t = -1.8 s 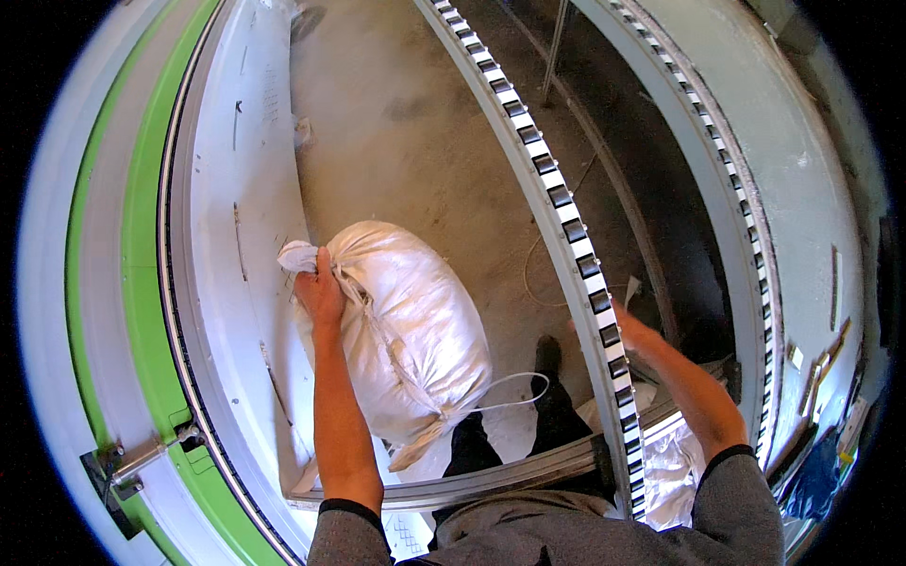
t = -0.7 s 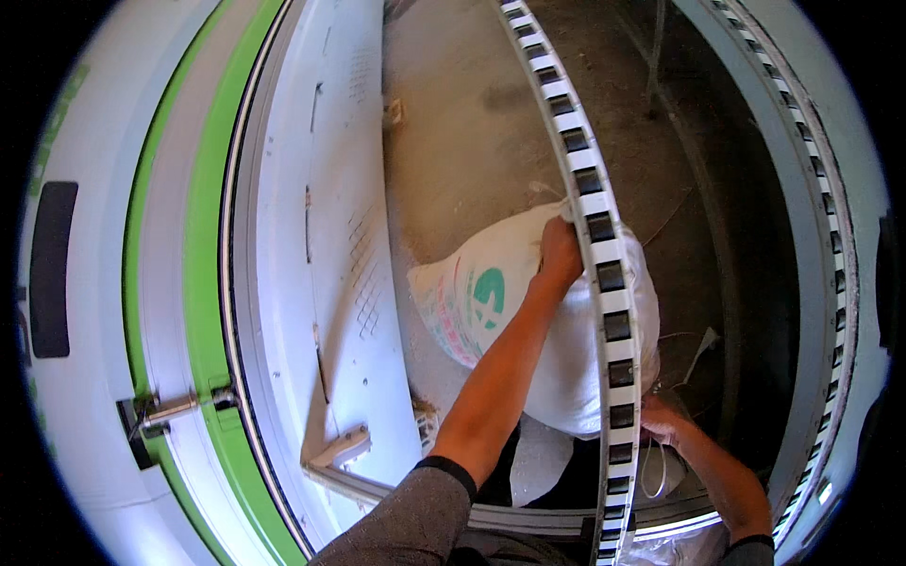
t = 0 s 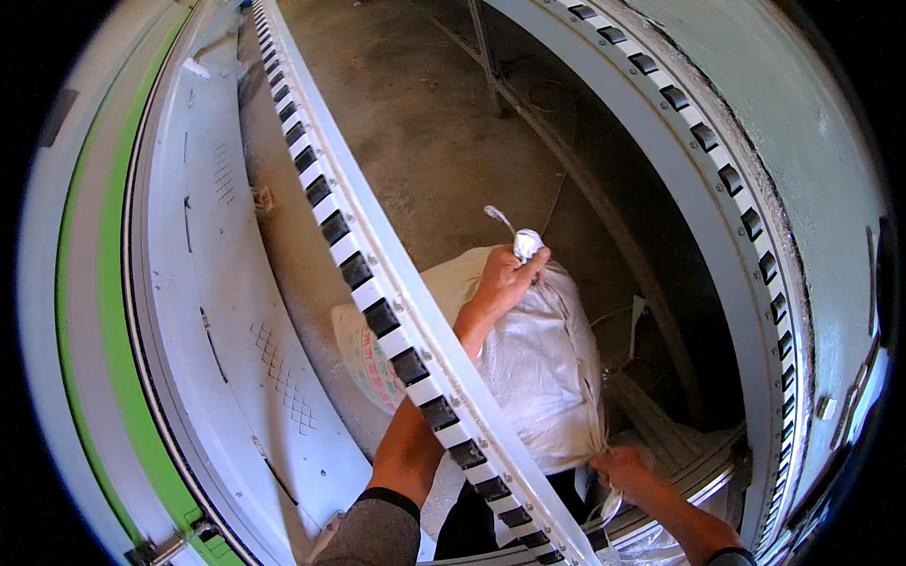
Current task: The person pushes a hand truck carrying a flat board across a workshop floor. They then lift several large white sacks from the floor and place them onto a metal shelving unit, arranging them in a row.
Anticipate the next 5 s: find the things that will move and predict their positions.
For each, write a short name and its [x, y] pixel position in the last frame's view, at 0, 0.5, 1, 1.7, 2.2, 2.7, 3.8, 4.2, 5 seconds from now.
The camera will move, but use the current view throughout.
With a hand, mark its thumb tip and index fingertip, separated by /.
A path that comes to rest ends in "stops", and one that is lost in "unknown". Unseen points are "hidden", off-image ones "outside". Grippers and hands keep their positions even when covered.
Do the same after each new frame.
white woven sack with green logo: [503, 361] [589, 356] [579, 376] [609, 387] [606, 389] [596, 394] [671, 399] [672, 410] [624, 416]
left hand: [547, 251]/[541, 269] [525, 239]/[529, 229] [453, 373]/[451, 350] [642, 283]/[616, 241] [637, 279]/[624, 252] [633, 256]/[613, 260] [681, 229]/[657, 236] [652, 247]/[629, 256] [599, 327]/[582, 326]
right hand: [592, 460]/[599, 470] [696, 489]/[697, 498] [648, 518]/[652, 521] [623, 511]/[625, 516] [618, 515]/[620, 518] [622, 522]/[623, 523] [727, 487]/[729, 484] [705, 504]/[709, 501] [701, 379]/[702, 374]

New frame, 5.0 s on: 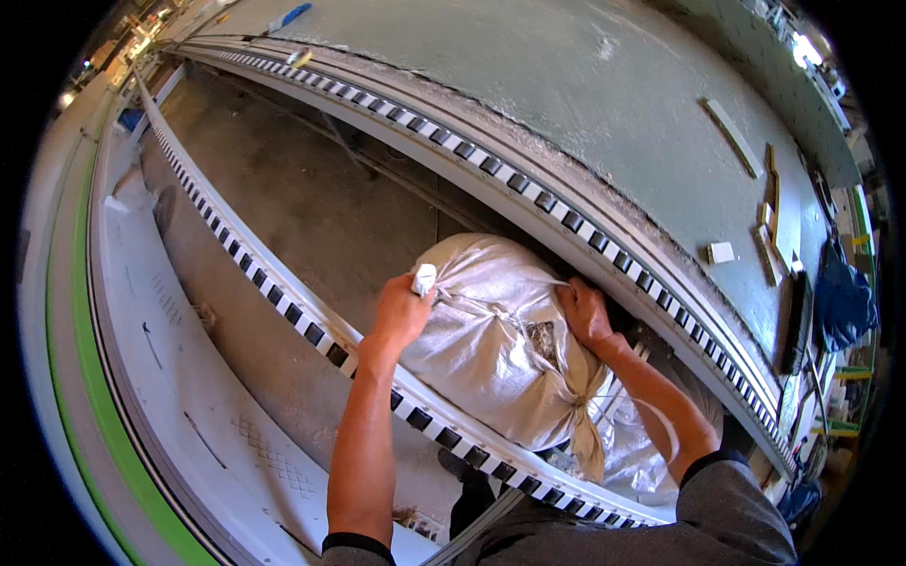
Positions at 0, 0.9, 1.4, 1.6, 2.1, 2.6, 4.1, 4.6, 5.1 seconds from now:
left hand: [432, 282]/[427, 288] [500, 308]/[485, 309] [512, 272]/[491, 282] [513, 257]/[495, 263] [519, 250]/[497, 240] [459, 331]/[433, 287] [568, 562]/[569, 547] [535, 560]/[531, 548] [511, 565]/[504, 555]
right hand: [559, 291]/[566, 289] [576, 304]/[576, 315] [582, 331]/[589, 311] [554, 410]/[569, 350] [564, 371]/[578, 319] [655, 516]/[667, 495] outside outside outside

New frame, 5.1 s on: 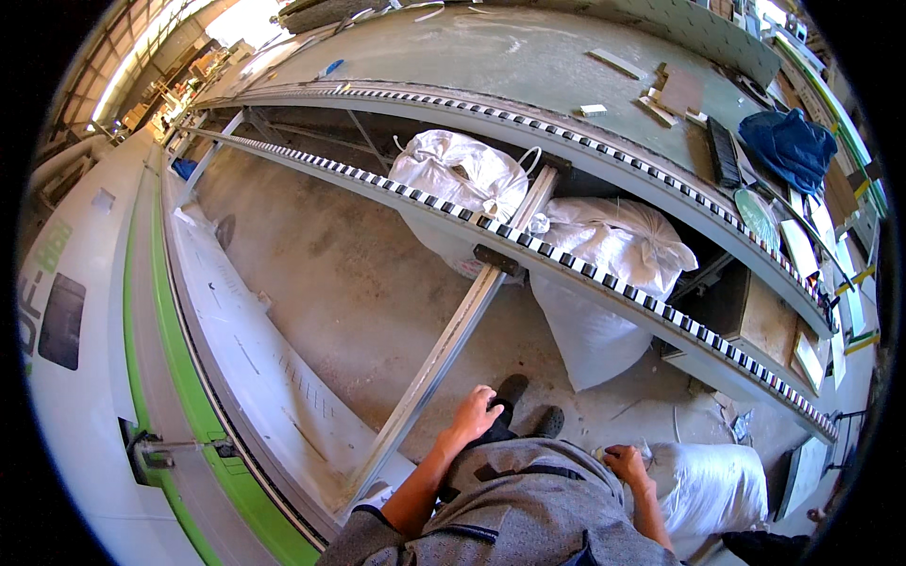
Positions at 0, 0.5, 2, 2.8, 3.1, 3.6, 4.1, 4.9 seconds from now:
left hand: [501, 408]/[493, 396] [507, 404]/[500, 392] [506, 398]/[500, 385] [510, 397]/[504, 386] [508, 398]/[502, 386] [482, 365]/[472, 345] [453, 351]/[447, 334] [450, 343]/[446, 326]
right hand: [605, 456]/[607, 451] [602, 468]/[603, 465] [602, 466]/[604, 464] [603, 463]/[602, 463] [604, 461]/[604, 461] [604, 385]/[604, 377] [570, 336]/[569, 326] [543, 365]/[544, 355]

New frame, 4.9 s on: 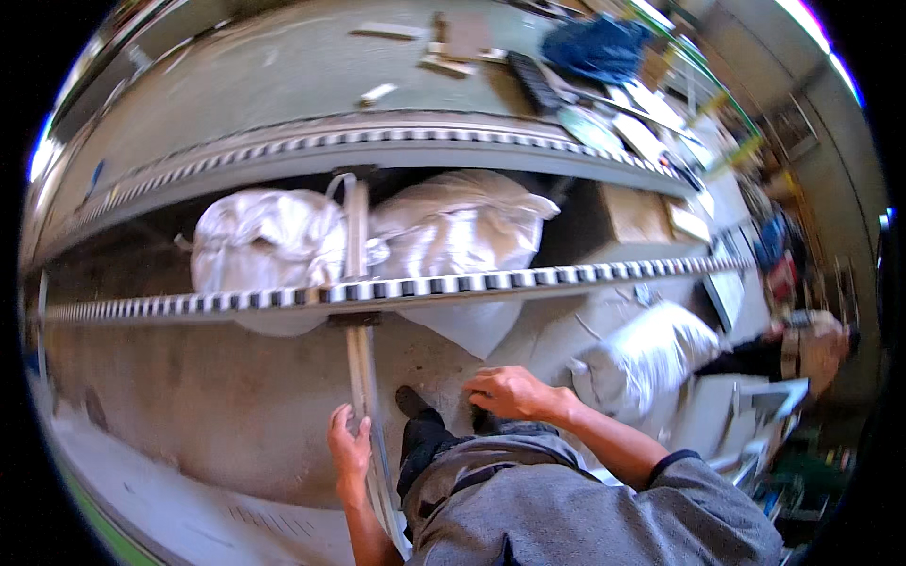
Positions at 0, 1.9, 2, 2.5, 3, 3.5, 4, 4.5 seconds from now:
right hand: [479, 399]/[472, 387] [537, 414]/[533, 406] stops

